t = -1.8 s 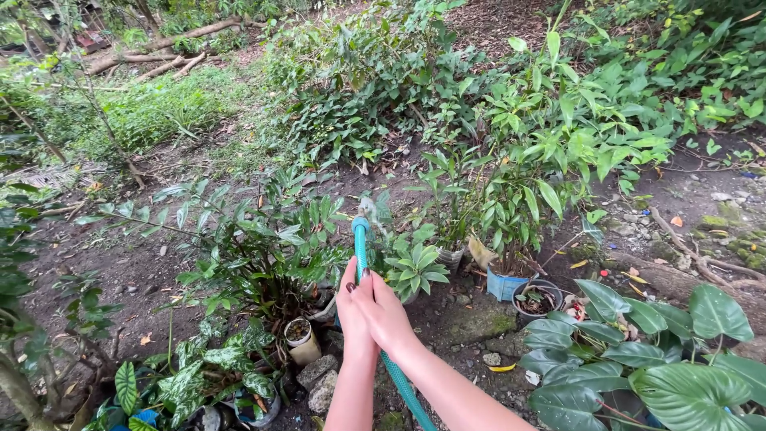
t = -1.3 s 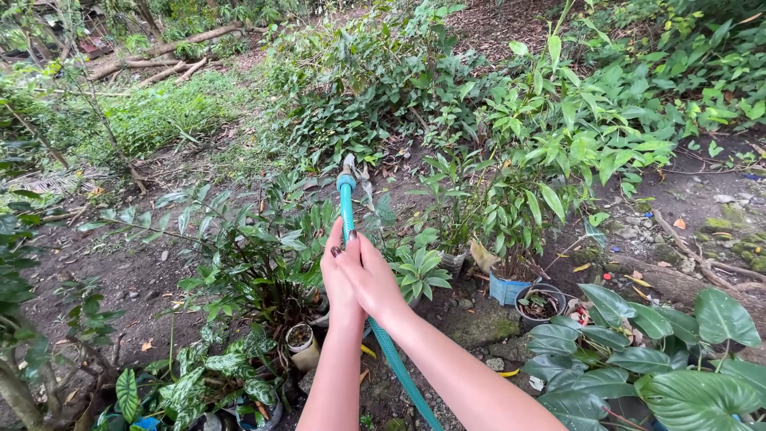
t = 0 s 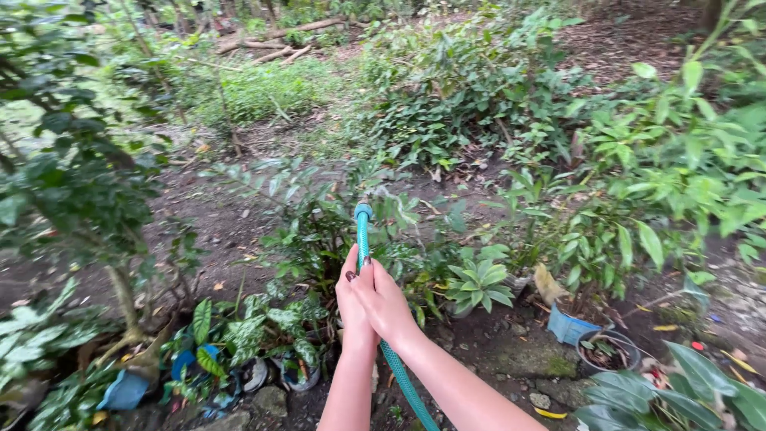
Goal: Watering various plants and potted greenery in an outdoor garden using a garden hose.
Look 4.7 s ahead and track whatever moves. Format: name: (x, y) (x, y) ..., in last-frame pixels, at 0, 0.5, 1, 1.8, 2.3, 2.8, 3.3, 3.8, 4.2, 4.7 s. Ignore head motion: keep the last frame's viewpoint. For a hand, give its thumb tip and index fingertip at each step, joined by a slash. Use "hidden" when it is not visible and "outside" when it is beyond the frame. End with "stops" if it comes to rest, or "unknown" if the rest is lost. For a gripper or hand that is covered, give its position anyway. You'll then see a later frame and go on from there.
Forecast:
teal garden hose: (363, 244) (283, 267) (308, 263) (438, 259) (474, 264) (522, 243) (516, 229) (505, 224) (495, 221) (509, 225)
left hand: (370, 280)/(367, 269) (298, 302)/(296, 290) (320, 296)/(318, 284) (430, 292)/(429, 281) (467, 294)/(465, 282) (506, 277)/(506, 266) (505, 262)/(510, 253) (500, 259)/(509, 253) (489, 256)/(498, 250) (501, 258)/(508, 252)
right hand: (341, 273)/(358, 254) (260, 305)/(277, 281) (284, 296)/(301, 275) (417, 280)/(432, 269) (460, 281)/(469, 274) (511, 265)/(514, 252) (498, 242)/(508, 241) (490, 235)/(488, 238) (474, 233)/(468, 240) (484, 234)/(490, 239)

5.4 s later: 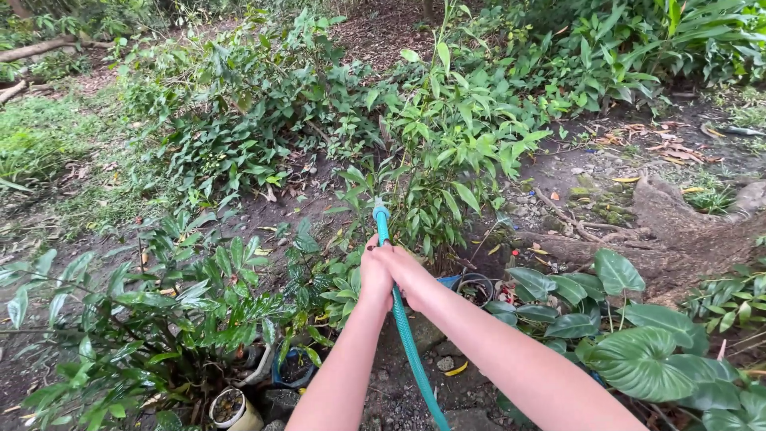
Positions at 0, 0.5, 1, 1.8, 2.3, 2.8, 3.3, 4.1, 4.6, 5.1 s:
teal garden hose: (383, 233) (376, 229) (349, 242) (333, 148) (328, 148) (328, 151) (337, 157) (359, 159) (348, 163) (332, 164)
left hand: (381, 253)/(382, 244) (372, 245)/(374, 236) (344, 255)/(356, 256) (332, 163)/(338, 158) (328, 161)/(339, 161) (328, 163)/(340, 163) (334, 163)/(346, 164) (356, 164)/(369, 168) (346, 170)/(360, 174) (334, 170)/(349, 175)
right hand: (368, 254)/(376, 257) (356, 249)/(363, 256) (326, 247)/(333, 263) (316, 150)/(321, 177) (308, 149)/(314, 175) (309, 151)/(315, 181) (312, 161)/(322, 189) (336, 166)/(346, 192) (326, 171)/(339, 196) (311, 175)/(324, 199)

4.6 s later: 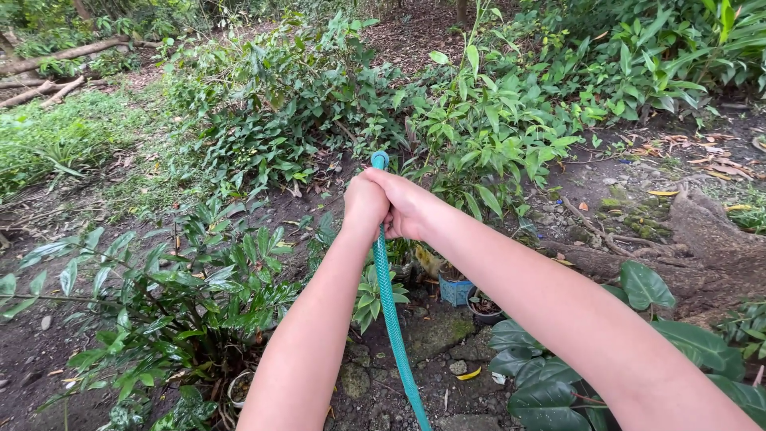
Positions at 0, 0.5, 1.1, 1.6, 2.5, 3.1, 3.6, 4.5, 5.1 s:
teal garden hose: (379, 163) (364, 164) (396, 155) (447, 130) (461, 217) (501, 145) (521, 130) (535, 105) (505, 135)
left hand: (377, 170)/(389, 174) (365, 170)/(379, 175) (396, 167)/(410, 174) (446, 147)/(444, 139) (461, 228)/(466, 234) (499, 155)/(510, 160) (526, 103)/(523, 110) (535, 43)/(528, 46) (503, 145)/(511, 142)
right hand: (358, 170)/(368, 194) (343, 173)/(354, 197) (377, 164)/(383, 188) (446, 142)/(435, 160) (484, 194)/(492, 185) (501, 210)/(489, 231) (523, 166)/(509, 179) (539, 123)/(526, 132) (515, 174)/(485, 192)

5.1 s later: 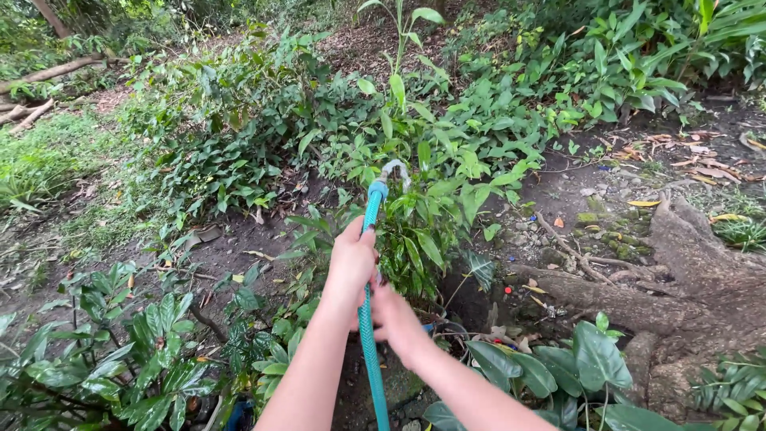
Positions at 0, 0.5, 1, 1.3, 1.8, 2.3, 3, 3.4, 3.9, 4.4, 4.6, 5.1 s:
teal garden hose: (371, 218) (374, 286) (381, 309) (384, 325) (343, 385) (348, 393) (393, 404) (390, 414) (397, 422) (397, 380) (388, 366) (383, 362)
left hand: (367, 233)/(382, 225) (373, 294)/(378, 275) (378, 314)/(377, 294) (380, 338)/(375, 315) (346, 409)/(347, 374) (350, 427)/(344, 380) outside/(379, 391) outside/(377, 396) outside/(380, 404) (399, 422)/(384, 379) (397, 419)/(382, 375) (390, 412)/(376, 370)
right hand: (377, 276)/(356, 287) (365, 304)/(356, 320) (376, 329)/(367, 344) (380, 346)/(369, 361) (311, 423)/(324, 412) outside/(324, 426) outside outside outside outside/(388, 402) outside/(384, 387) (370, 425)/(374, 385)

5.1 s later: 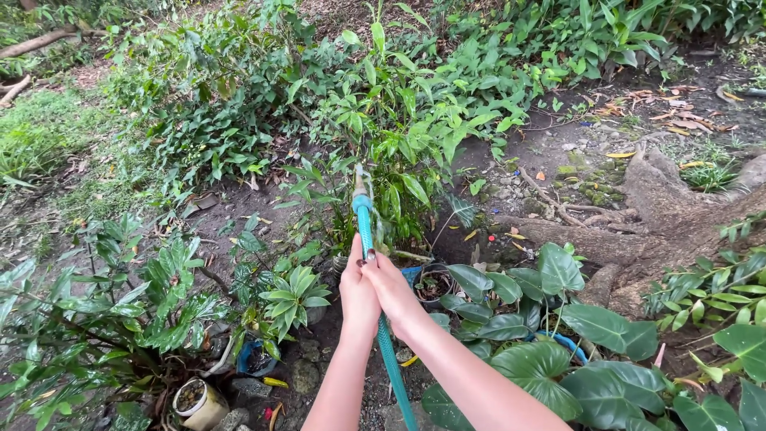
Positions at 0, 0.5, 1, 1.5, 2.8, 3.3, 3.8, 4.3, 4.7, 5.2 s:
teal garden hose: (365, 235) (367, 241) (375, 267) (349, 314) (351, 358) (342, 355) (343, 375) stops
left hand: (373, 276)/(362, 253) (374, 279)/(365, 255) (373, 295)/(366, 269) (336, 337)/(340, 305) (358, 384)/(364, 345) (346, 393)/(352, 352) (344, 410)/(350, 366) stops
right hand: (353, 261)/(358, 249) (358, 268)/(360, 257) (369, 292)/(357, 298) (338, 336)/(325, 346) (282, 410)/(334, 367) (321, 391)/(339, 356) (323, 410)/(345, 376) stops

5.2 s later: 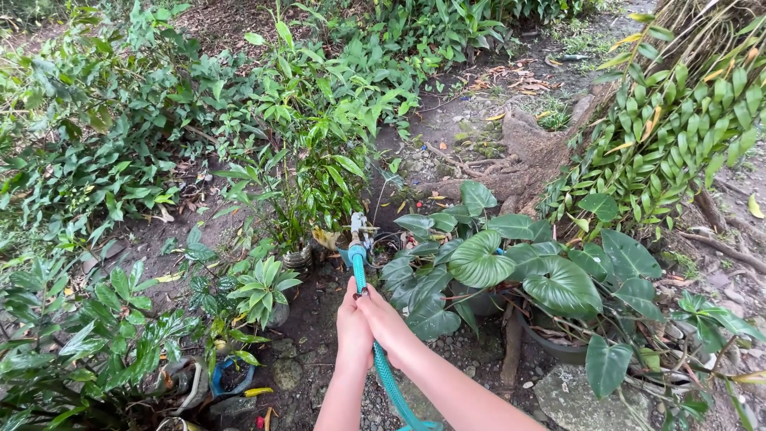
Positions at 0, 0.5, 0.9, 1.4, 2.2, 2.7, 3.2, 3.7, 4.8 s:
teal garden hose: (359, 277) (368, 274) (379, 274) (415, 278) (441, 268) (381, 293) (346, 306) (350, 304) (425, 309)
left hand: (370, 300)/(361, 276) (378, 297)/(369, 274) (389, 296)/(379, 272) (421, 297)/(411, 273) (443, 288)/(433, 263) (383, 315)/(383, 287) (351, 337)/(357, 307) (358, 337)/(364, 306) (420, 339)/(425, 306)
right hand: (357, 297)/(361, 280) (365, 295)/(374, 278) (377, 295)/(384, 278) (413, 295)/(415, 281) (437, 287)/(439, 275) (369, 311)/(379, 298) (329, 329)/(349, 310) (330, 329)/(347, 304) (402, 336)/(426, 315)

